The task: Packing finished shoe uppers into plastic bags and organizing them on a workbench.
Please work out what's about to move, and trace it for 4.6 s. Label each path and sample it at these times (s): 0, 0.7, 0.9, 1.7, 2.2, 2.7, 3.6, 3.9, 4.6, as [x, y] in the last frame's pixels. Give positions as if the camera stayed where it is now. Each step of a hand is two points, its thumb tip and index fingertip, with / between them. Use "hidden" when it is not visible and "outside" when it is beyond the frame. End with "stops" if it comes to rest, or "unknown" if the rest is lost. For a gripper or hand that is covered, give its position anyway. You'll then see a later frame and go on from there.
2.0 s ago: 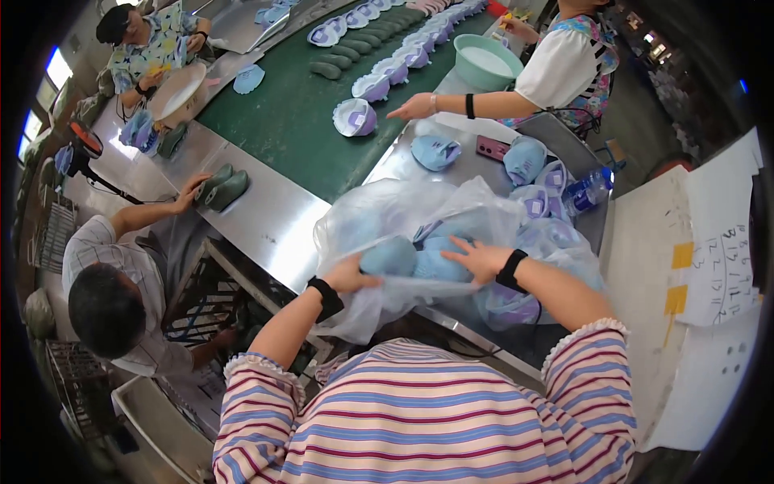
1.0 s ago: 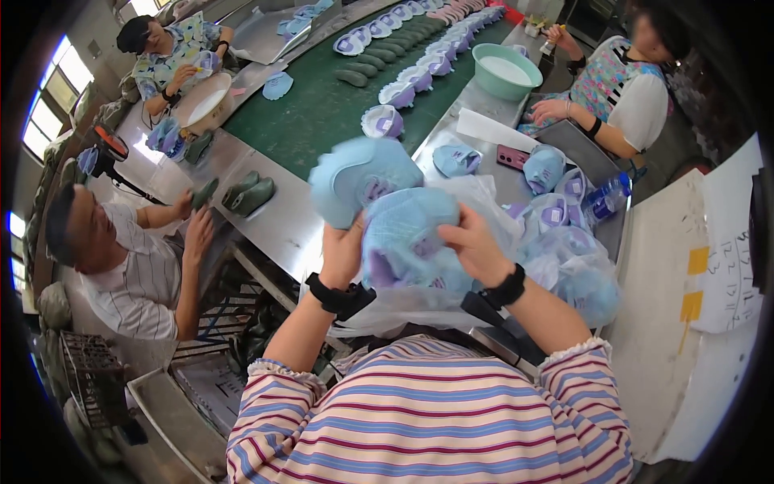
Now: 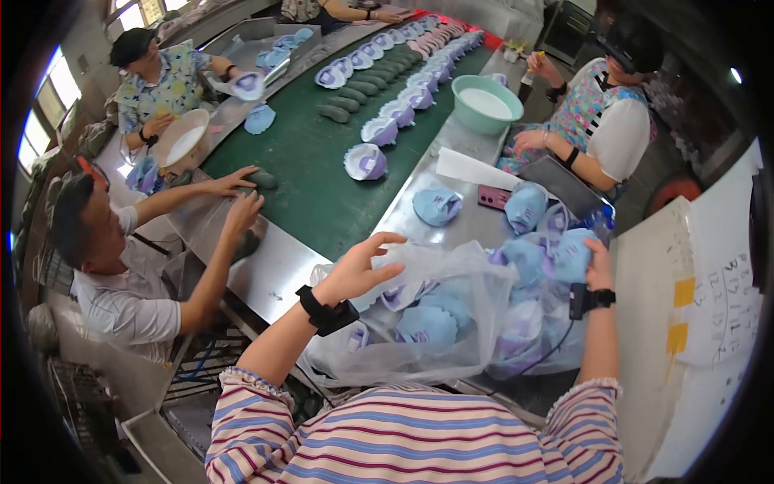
large translucent plastic bag: [417, 309] [417, 309] [417, 309] [422, 309] [420, 304] [333, 375] [333, 375] [333, 375] [395, 320]
blue and purple shoe upper: [571, 257] [535, 245] stops
blue and purple shoe upper: [445, 300] [282, 170] [240, 116] [224, 169] stops
small bunch of blue shoe uppers: [426, 327] [426, 327] [426, 327] [437, 328] [456, 332] [389, 284] [380, 312] [310, 221] [256, 175]
left hand: [401, 270]/[403, 238] [281, 172]/[281, 170] [259, 101]/[260, 105] [416, 353]/[427, 309] [428, 353]/[448, 347] [377, 269]/[358, 239] [367, 296]/[374, 268] [310, 214]/[292, 207] [399, 301]/[395, 272]
right hand: [585, 240]/[577, 231] [447, 356]/[442, 339] [467, 313]/[466, 289] [470, 365]/[468, 335] [480, 296]/[477, 274] [408, 295]/[420, 238] [429, 313]/[424, 276] [428, 281]/[430, 249] [452, 255]/[453, 239]

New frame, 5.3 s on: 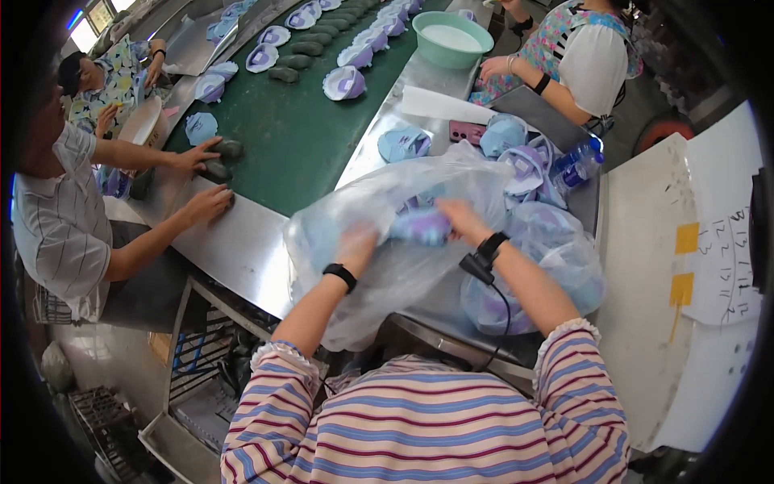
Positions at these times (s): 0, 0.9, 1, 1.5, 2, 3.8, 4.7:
blue shoe uppers with purple laces: [421, 226] [454, 235] [439, 234] [390, 215] [376, 214] [326, 262] [388, 261]
blue shoe uppers with purple lining: hidden hidden hidden [533, 193] [484, 202] [390, 240] [404, 176]
left hand: [375, 250]/[373, 228] [407, 239]/[414, 230] [404, 228]/[404, 221] [361, 216]/[368, 200] [360, 226]/[373, 218] [327, 186]/[355, 214] [336, 206]/[347, 201]
right hand: [438, 202]/[439, 218] [476, 239]/[465, 241] [484, 226]/[447, 239] [551, 194]/[521, 184] [518, 187]/[510, 172] [426, 229]/[400, 207] [454, 170]/[433, 155]

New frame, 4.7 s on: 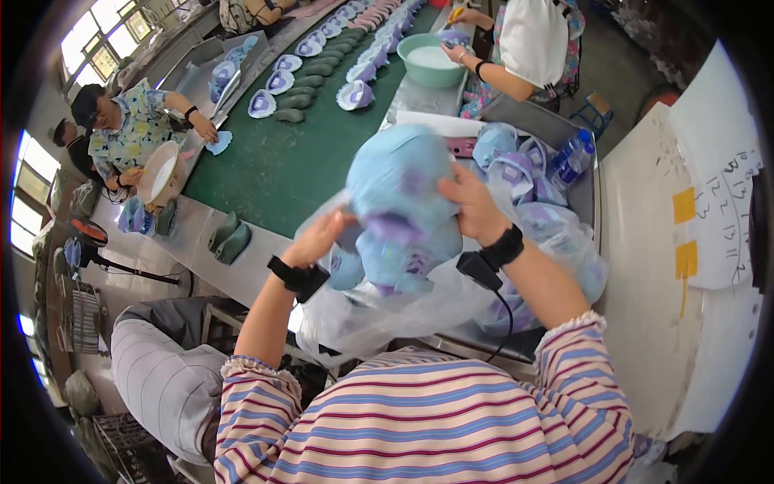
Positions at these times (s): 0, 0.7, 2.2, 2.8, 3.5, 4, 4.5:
large translucent plastic bag: [393, 302] [393, 302] [393, 302] [393, 302] [393, 302] [336, 263] [444, 306]
blue shoe uppers with purple laces: [389, 260] [259, 190] [199, 163] [199, 163] [199, 163] [199, 163] hidden
blue shoe uppers with purple lining: [402, 188] [520, 186] [482, 201] hidden hidden hidden hidden
blue and purple shoe upper: hidden hidden [343, 266] [398, 257] [496, 196] [489, 217] [489, 217]
blue and purple shoe upper: hidden hidden hidden [330, 232] [402, 191] [453, 164] [453, 164]
left hand: [346, 219]/[357, 214] [254, 200]/[265, 199] [334, 302]/[338, 300] [298, 258]/[289, 252] [336, 309]/[299, 264] [264, 220]/[267, 204] [329, 377]/[355, 356]
right hand: [439, 178]/[423, 167] [532, 199]/[523, 196] [359, 263]/[357, 251] [425, 254]/[401, 224] [510, 182]/[521, 161] [428, 237]/[427, 226] [414, 475]/[469, 460]

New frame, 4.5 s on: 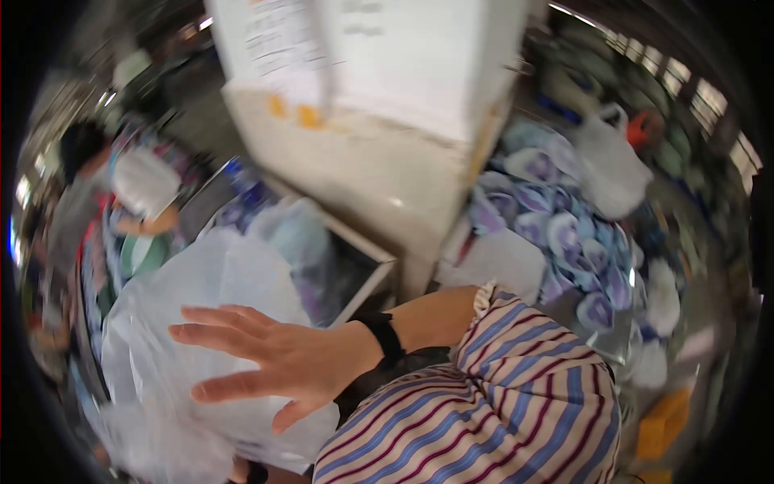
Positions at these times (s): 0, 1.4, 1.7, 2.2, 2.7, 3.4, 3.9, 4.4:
large translucent plastic bag: [206, 351] [628, 156] [625, 164] [622, 164] [612, 165] [611, 186] hidden hidden
clear plastic bag of shoe uppers: [296, 254] [296, 254] [296, 254] [296, 254] [296, 254] [296, 254] [283, 271] [182, 314]
left hand: [292, 460]/[276, 433] [618, 161]/[605, 131] [600, 170]/[579, 143] [624, 140]/[626, 134] [624, 165]/[626, 162] [446, 418]/[455, 412] [268, 347]/[261, 336] [208, 365]/[206, 343]
right hand: [286, 440]/[200, 387] [640, 175]/[647, 167] [640, 174]/[642, 158] [606, 170]/[600, 162] [618, 170]/[617, 158] [481, 272]/[457, 261] [267, 215]/[274, 210] [166, 242]/[166, 243]

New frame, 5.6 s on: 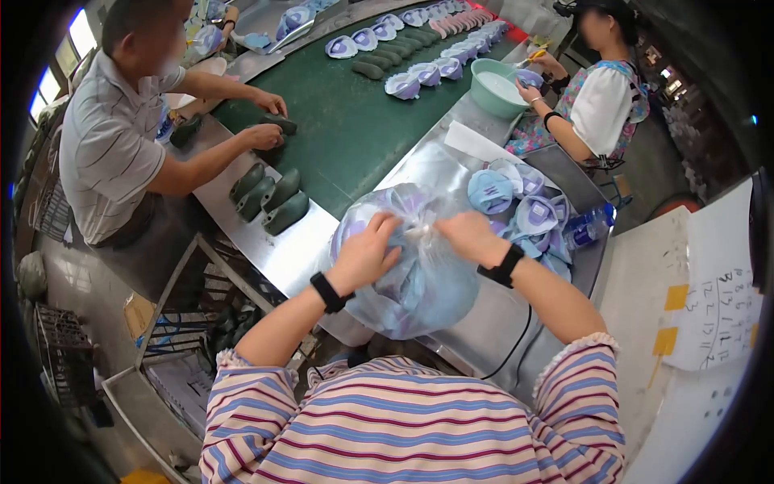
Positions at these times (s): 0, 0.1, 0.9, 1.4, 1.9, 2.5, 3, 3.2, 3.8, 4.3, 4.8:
clear plastic bag of shoe uppers: [405, 264] [412, 268] [435, 260] [423, 264] [441, 295] [432, 305] [440, 292] [446, 274] [473, 268] stops
stack of blue and purple shoe uppers: hidden hidden hidden hidden hidden [465, 353] [465, 353] [483, 316] [473, 301] [556, 374] [597, 352]
left hand: [402, 265]/[411, 235] [413, 242]/[418, 220] [349, 191]/[343, 183] [409, 244]/[425, 219] [353, 240]/[359, 241] [370, 347]/[361, 338] [414, 315]/[419, 289] [432, 318]/[438, 281] [409, 280]/[401, 265] [417, 312]/[466, 240] [420, 304]/[418, 284]
right hand: [445, 233]/[442, 231] [454, 221]/[450, 221] [512, 221]/[516, 216] [497, 234]/[499, 232] [457, 249]/[459, 243] [457, 328]/[454, 329] [488, 290]/[495, 290] [495, 294]/[495, 293] [456, 299]/[458, 270] [484, 285]/[477, 250] [492, 253]/[497, 220]

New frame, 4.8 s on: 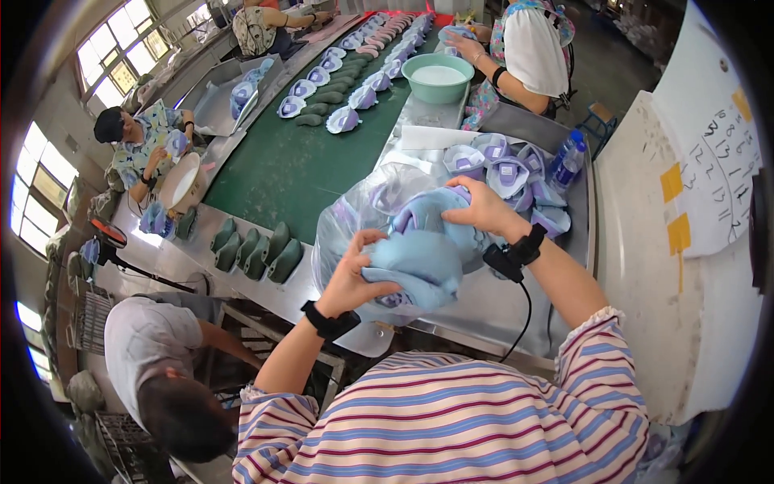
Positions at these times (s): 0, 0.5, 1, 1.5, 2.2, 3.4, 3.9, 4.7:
stack of blue and purple shoe uppers: [423, 248] [430, 268] [377, 259] [253, 163] [310, 148] [256, 112] [245, 111] [242, 143]
blue shoe upper with white label: hidden hidden hidden hidden hidden [385, 214] [382, 215] [360, 229]
left hand: [395, 286]/[387, 270] [405, 270]/[406, 233] [391, 248]/[384, 200] [333, 198]/[322, 182] [342, 181]/[334, 160] [331, 174]/[321, 169] [339, 171]/[328, 170] [298, 193]/[315, 180]
right hand: [447, 221]/[444, 190] [423, 226]/[405, 194] [367, 170]/[378, 147] [391, 219]/[383, 164] [492, 192]/[480, 153] [396, 225]/[396, 196] [398, 218]/[394, 172] [404, 241]/[379, 219]

